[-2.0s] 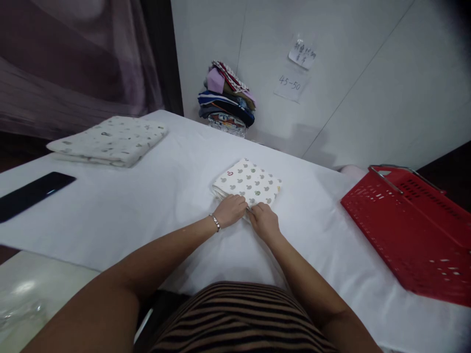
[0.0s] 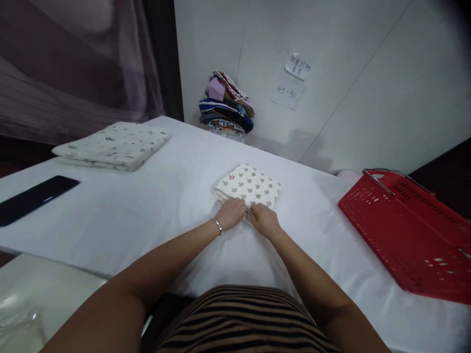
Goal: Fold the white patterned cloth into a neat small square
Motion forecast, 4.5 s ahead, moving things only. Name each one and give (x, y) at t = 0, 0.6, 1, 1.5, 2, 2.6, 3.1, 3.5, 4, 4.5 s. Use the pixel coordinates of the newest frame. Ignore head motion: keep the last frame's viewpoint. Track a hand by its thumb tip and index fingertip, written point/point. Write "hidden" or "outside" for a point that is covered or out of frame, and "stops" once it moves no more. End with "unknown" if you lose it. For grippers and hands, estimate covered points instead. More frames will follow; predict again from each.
left hand: (245, 210)/(243, 212) (240, 208)/(239, 208) (232, 201)/(236, 195) (233, 200)/(237, 199) (239, 205)/(242, 204) (238, 203)/(238, 206) (239, 204)/(239, 206) (234, 204)/(237, 206) (236, 203)/(236, 207) (241, 208)/(240, 206)

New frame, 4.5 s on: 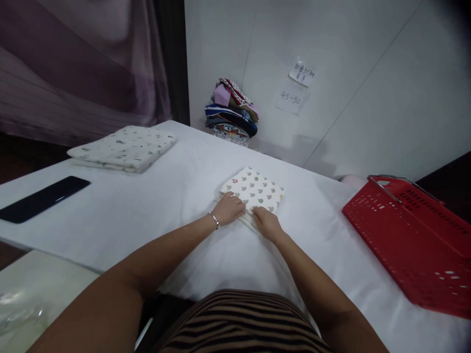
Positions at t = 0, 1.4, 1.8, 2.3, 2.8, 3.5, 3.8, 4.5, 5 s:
right hand: (256, 215)/(251, 211) (247, 211)/(246, 210) (247, 212)/(246, 213) (247, 213)/(246, 213) (246, 214)/(245, 214) (246, 211)/(247, 214) (247, 210)/(248, 213) (245, 213)/(246, 214) (241, 217)/(245, 215)

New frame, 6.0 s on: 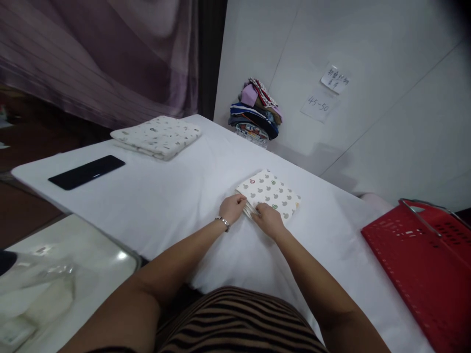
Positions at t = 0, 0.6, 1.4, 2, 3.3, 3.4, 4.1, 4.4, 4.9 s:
left hand: (244, 201)/(247, 200) (246, 202)/(248, 205) (246, 204)/(245, 207) (244, 206)/(246, 205) (238, 196)/(241, 195) (239, 196)/(241, 195) (236, 192)/(236, 188) stops
right hand: (253, 214)/(256, 213) (254, 214)/(256, 212) (254, 215)/(255, 213) (254, 216)/(254, 209) (254, 216)/(250, 204) stops

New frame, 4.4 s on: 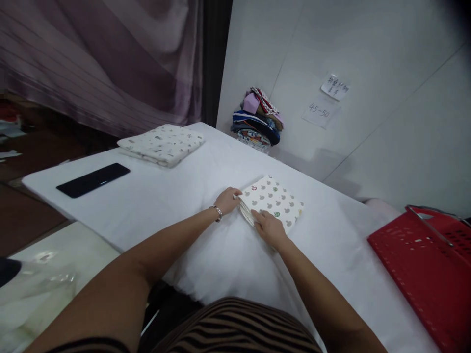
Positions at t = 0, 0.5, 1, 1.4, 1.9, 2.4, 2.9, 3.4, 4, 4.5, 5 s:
left hand: (239, 199)/(242, 195) (238, 196)/(241, 196) (243, 200)/(246, 203) (247, 203)/(246, 208) (245, 204)/(244, 209) (242, 208)/(244, 210) (244, 209)/(245, 209) (246, 207)/(246, 207) (247, 210)/(247, 207) (247, 208)/(246, 208) (248, 205)/(253, 206)

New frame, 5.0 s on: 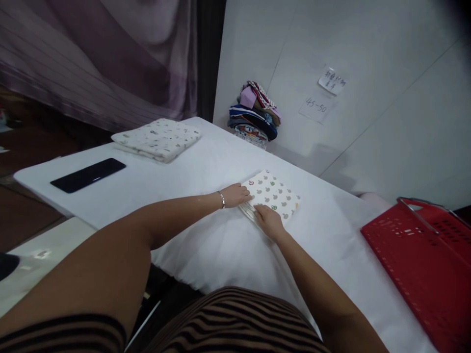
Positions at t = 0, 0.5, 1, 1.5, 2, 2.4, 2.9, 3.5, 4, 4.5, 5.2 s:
left hand: (245, 199)/(251, 201) (241, 195)/(242, 196) (239, 198)/(239, 199) (241, 203)/(241, 201) (245, 205)/(246, 202) (244, 200)/(245, 201) (241, 197)/(245, 198) (241, 199)/(248, 196) (245, 208)/(249, 207) (245, 209)/(253, 208) (262, 215)/(263, 214)
right hand: (257, 212)/(254, 207) (257, 212)/(254, 207) (257, 212)/(254, 207) (257, 211)/(254, 207) (259, 212)/(255, 207) (259, 212)/(255, 207) (256, 214)/(254, 209) (254, 215)/(252, 210) (265, 226)/(261, 215) (269, 232)/(265, 224) (272, 237)/(266, 228)

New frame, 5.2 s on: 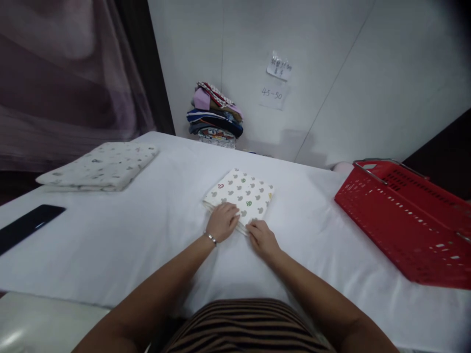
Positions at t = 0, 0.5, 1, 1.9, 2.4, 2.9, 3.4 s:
white folded cloth with duck print: (240, 198) (237, 199) (238, 203) (238, 204) (238, 204) (248, 207) (267, 226)
left hand: (235, 217)/(238, 215) (238, 219)/(239, 222) (238, 221)/(239, 225) (237, 222)/(239, 226) (237, 221)/(238, 227) (236, 222)/(237, 226) (242, 227)/(246, 229)
right hand: (251, 234)/(244, 228) (249, 193)/(253, 184) (231, 183)/(236, 173) (216, 185)/(220, 177) (229, 180)/(232, 174) (268, 194)/(273, 197) (289, 217)/(289, 216)

